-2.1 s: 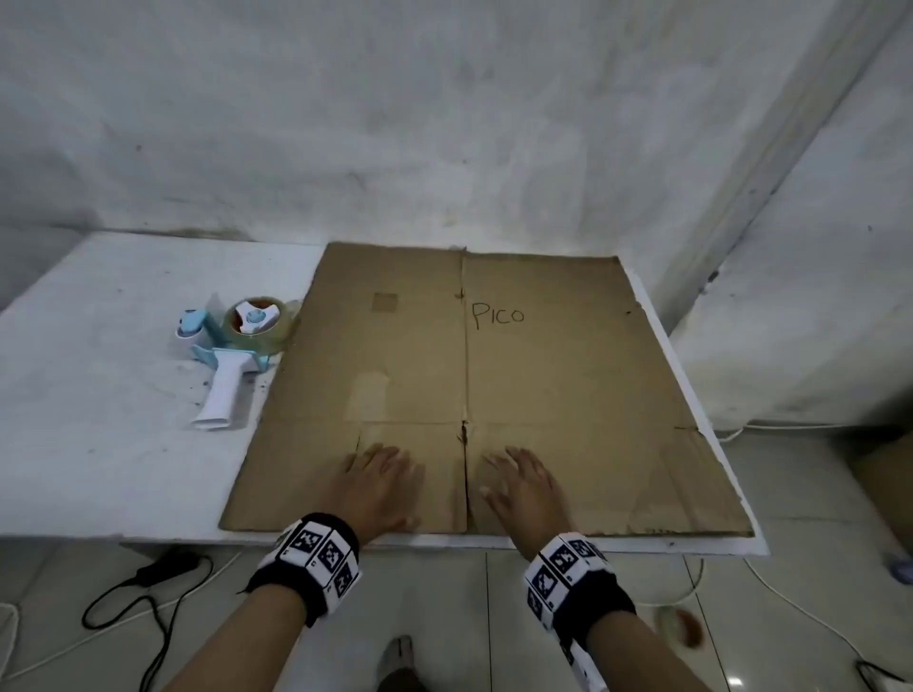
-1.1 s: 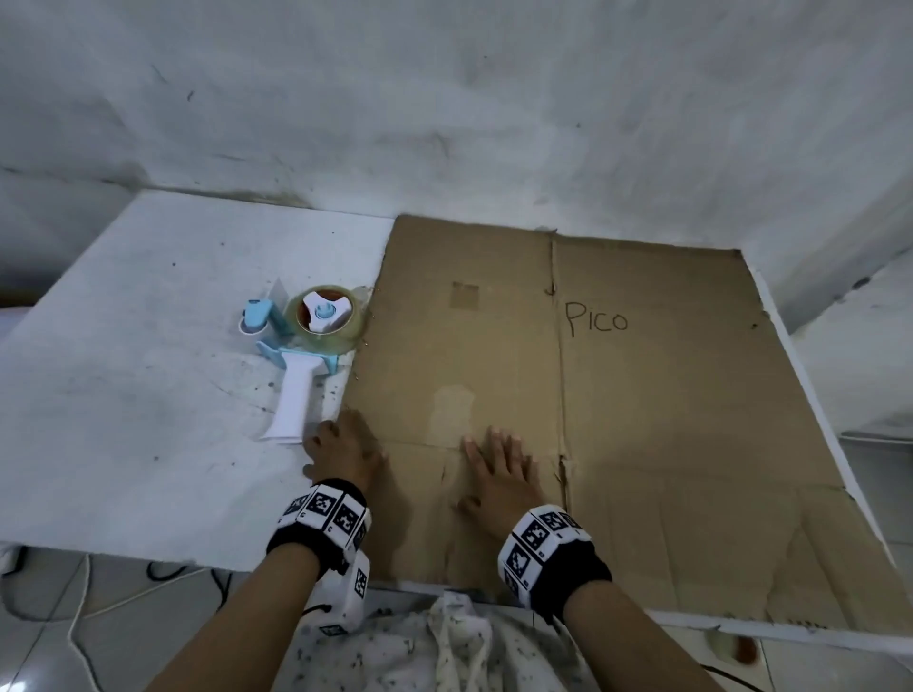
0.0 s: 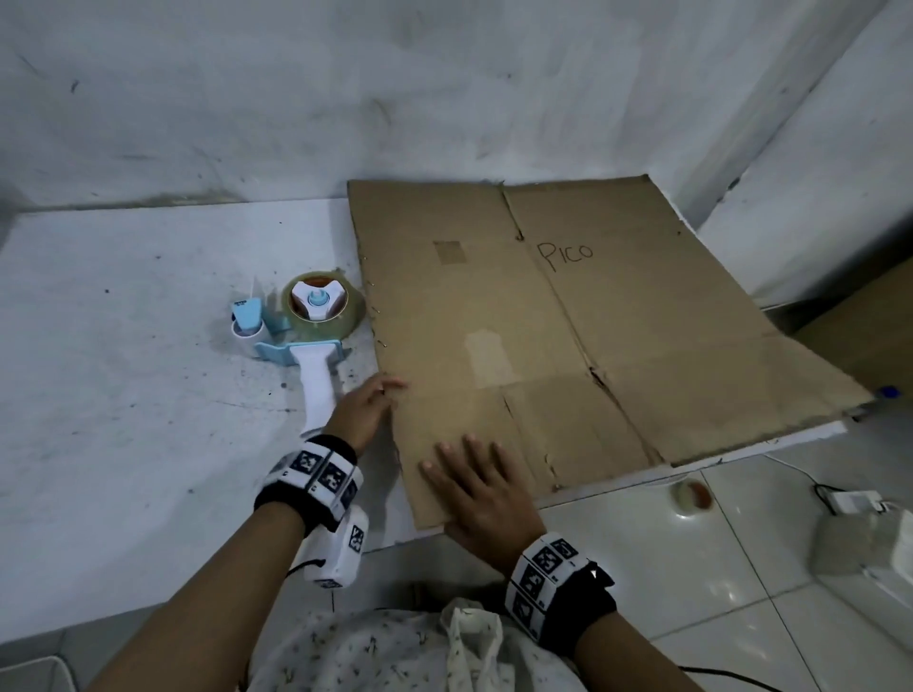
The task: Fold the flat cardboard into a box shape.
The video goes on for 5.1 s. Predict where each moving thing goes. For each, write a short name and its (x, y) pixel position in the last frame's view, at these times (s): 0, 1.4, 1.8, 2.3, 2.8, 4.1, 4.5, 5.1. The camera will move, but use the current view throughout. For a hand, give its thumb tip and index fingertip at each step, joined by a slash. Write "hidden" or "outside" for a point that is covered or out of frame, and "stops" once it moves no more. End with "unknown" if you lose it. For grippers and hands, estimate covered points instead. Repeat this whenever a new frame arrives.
brown cardboard box: (556, 328) (659, 229) (666, 122) (611, 138) (580, 160) (566, 155) (572, 169) (565, 155)
left hand: (396, 391)/(410, 388) (445, 166)/(429, 166) outside (461, 61)/(450, 18) (420, 110)/(400, 86) outside outside outside
right hand: (447, 519)/(425, 460) (533, 170)/(537, 129) outside outside (527, 127)/(565, 18) (697, 122)/(726, 162) (663, 65)/outside (590, 23)/outside

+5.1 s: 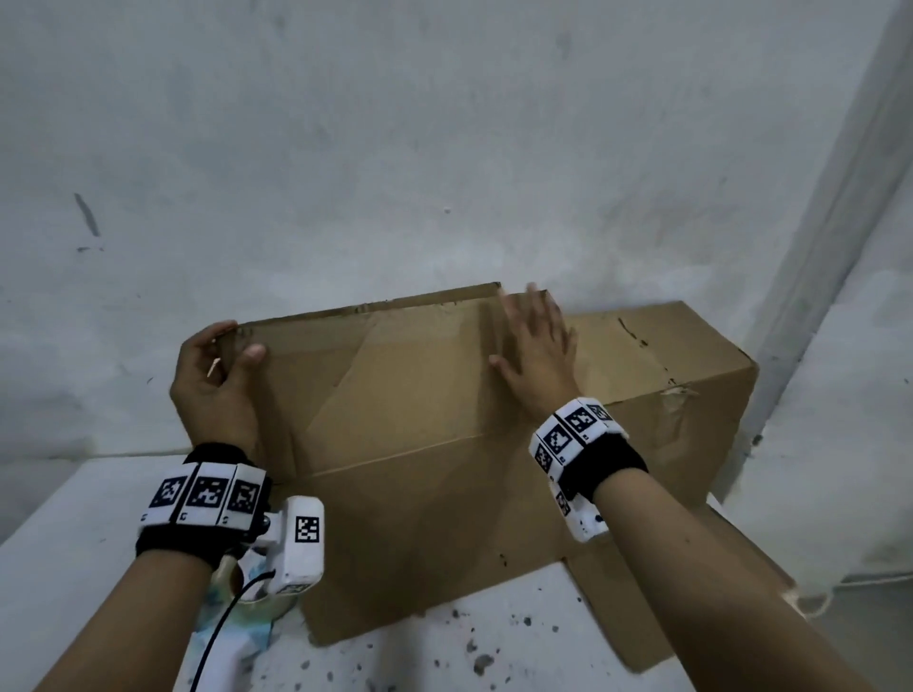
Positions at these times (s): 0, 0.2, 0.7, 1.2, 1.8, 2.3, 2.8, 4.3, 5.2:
brown cardboard box: (492, 449) (481, 446) (468, 463) (457, 457) (451, 453) (466, 450) (496, 463) (521, 468) (523, 472)
left hand: (265, 346)/(235, 324) (238, 342)/(239, 323) (225, 337)/(237, 330) (236, 316)/(257, 314) (254, 302)/(265, 297) (269, 327)/(278, 287) (342, 408)/(354, 413) (537, 428)/(511, 384) (562, 431)/(536, 386)
right hand: (486, 357)/(505, 284) (430, 376)/(421, 287) (418, 393)/(420, 307) (442, 360)/(422, 329) (411, 510)/(389, 477) (389, 462)/(377, 397) (394, 482)/(386, 416) (606, 391)/(600, 368) (598, 472)/(621, 410)

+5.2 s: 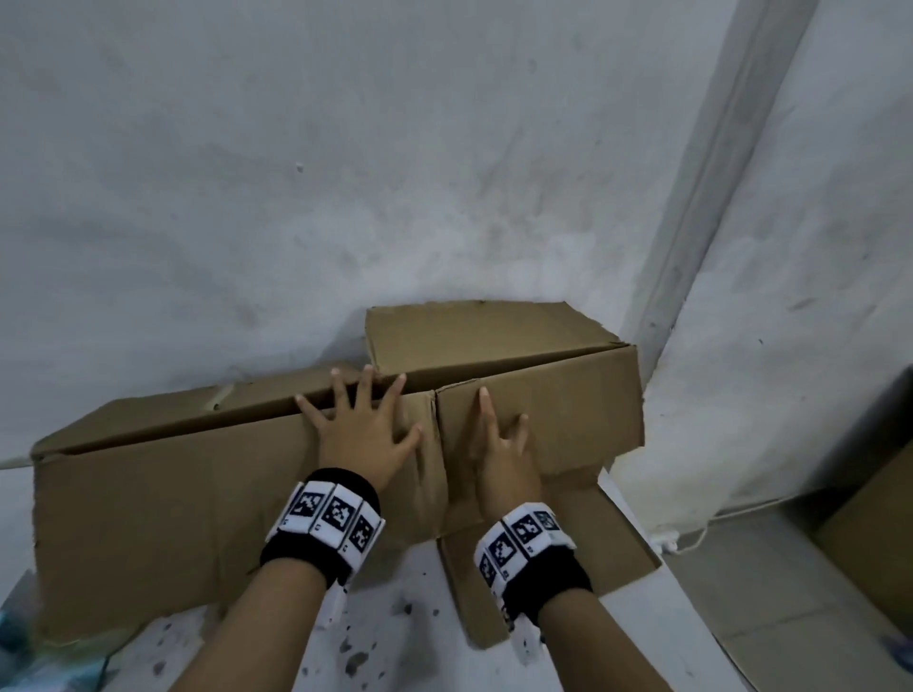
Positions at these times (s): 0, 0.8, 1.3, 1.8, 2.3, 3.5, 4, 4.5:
brown cardboard box: (385, 464) (407, 467) (437, 469) (435, 541) (436, 660) outside outside outside
left hand: (424, 417)/(400, 368) (477, 411)/(457, 382) (485, 427)/(472, 403) (479, 583)/(469, 548) outside/(321, 678) outside/(285, 608) outside/(372, 667) outside
right hand: (468, 455)/(491, 389) (542, 362)/(531, 349) (549, 365)/(552, 377) (575, 401)/(568, 395) (622, 545)/(618, 531) (583, 607)/(566, 560) outside outside/(624, 690)

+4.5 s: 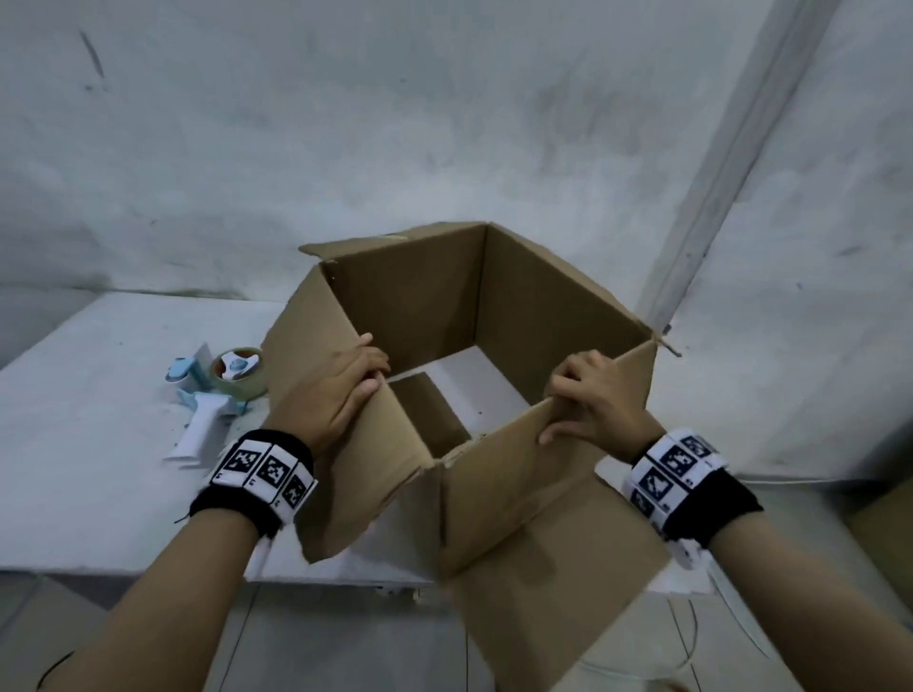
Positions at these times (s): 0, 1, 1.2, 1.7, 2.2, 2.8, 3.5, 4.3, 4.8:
brown cardboard box: (464, 399) (486, 393) (488, 403) (480, 380) (472, 366) (475, 381) (452, 373) (464, 382) (461, 380)
left hand: (380, 373)/(391, 369) (427, 364)/(431, 346) (403, 352)/(400, 349) (392, 377)/(376, 381) (382, 367)/(376, 356) (356, 363)/(353, 344) (328, 362)/(274, 344) (320, 345)/(338, 327) (324, 341)/(337, 318)
right hand: (533, 430)/(554, 398) (607, 410)/(642, 353) (622, 426)/(633, 355) (634, 366)/(627, 323) (619, 323)/(619, 303) (671, 397)/(714, 419) (596, 363)/(580, 316) (573, 371)/(559, 344) (591, 356)/(595, 327)

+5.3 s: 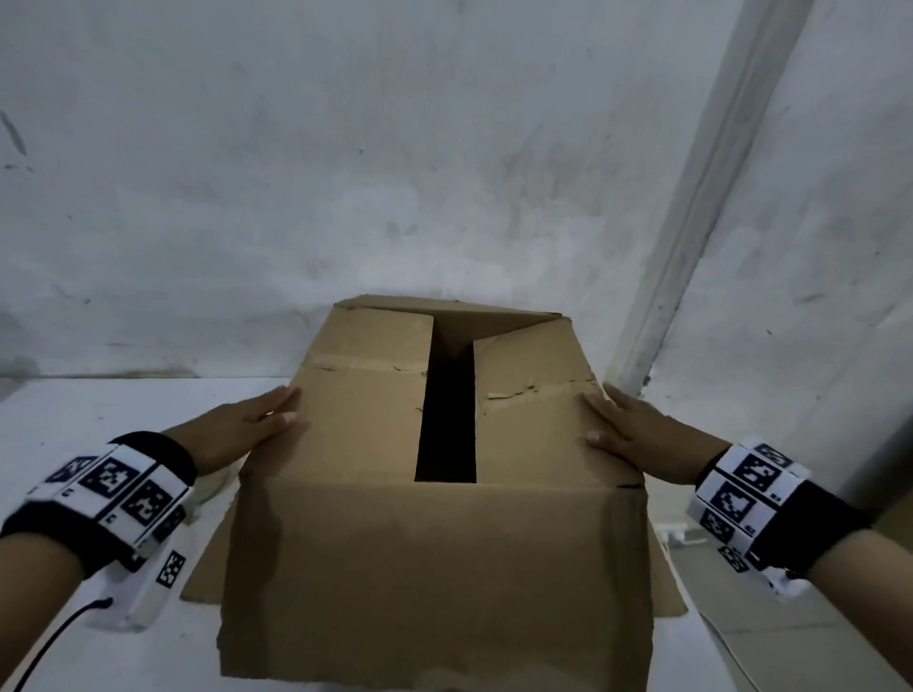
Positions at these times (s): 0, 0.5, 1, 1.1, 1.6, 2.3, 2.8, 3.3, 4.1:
brown cardboard box: (445, 492) (446, 459) (441, 422) (443, 421) (435, 400) (437, 391) (441, 380) (445, 358) (441, 418)
left hand: (298, 410)/(299, 381) (313, 366)/(312, 349) (347, 315)/(336, 308) (345, 315)/(330, 306) (348, 328)/(337, 306) (355, 302)/(343, 294) (346, 316)/(331, 280) (339, 282)/(355, 277) (360, 335)/(355, 306)
right hand: (585, 431)/(580, 389) (556, 381)/(523, 369) (523, 326)/(495, 318) (514, 335)/(480, 334) (492, 356)/(454, 354) (474, 385)/(463, 386) (476, 375)/(459, 369) (539, 241)/(535, 243) (554, 339)/(553, 316)

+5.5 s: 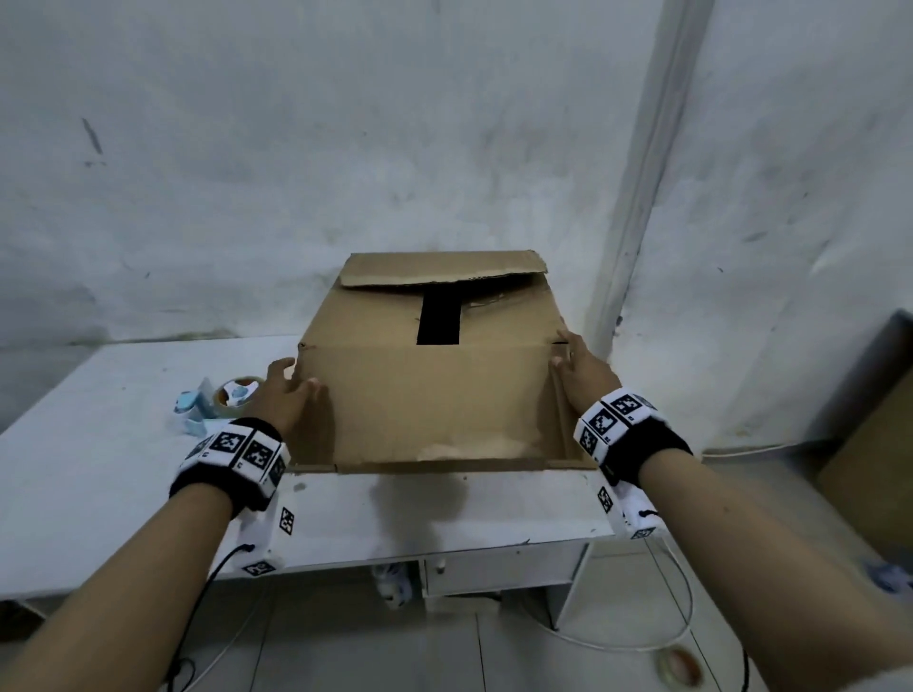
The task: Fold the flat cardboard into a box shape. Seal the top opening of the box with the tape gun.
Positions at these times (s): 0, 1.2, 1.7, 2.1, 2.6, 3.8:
brown cardboard box: (442, 364) (449, 368) (463, 358) stops
blue and white tape gun: (214, 411) (214, 411) (214, 411) (214, 411) (214, 411) (189, 301)
left hand: (313, 377)/(291, 359) (362, 329)/(356, 306) (300, 361)/(301, 333) (170, 429)/(170, 407) (151, 457)/(148, 448) (37, 292)/(87, 304)
right hand: (554, 354)/(557, 331) (504, 318)/(508, 302) (420, 329)/(430, 315) (248, 380)/(244, 360) (193, 438)/(236, 438) (161, 344)/(169, 339)

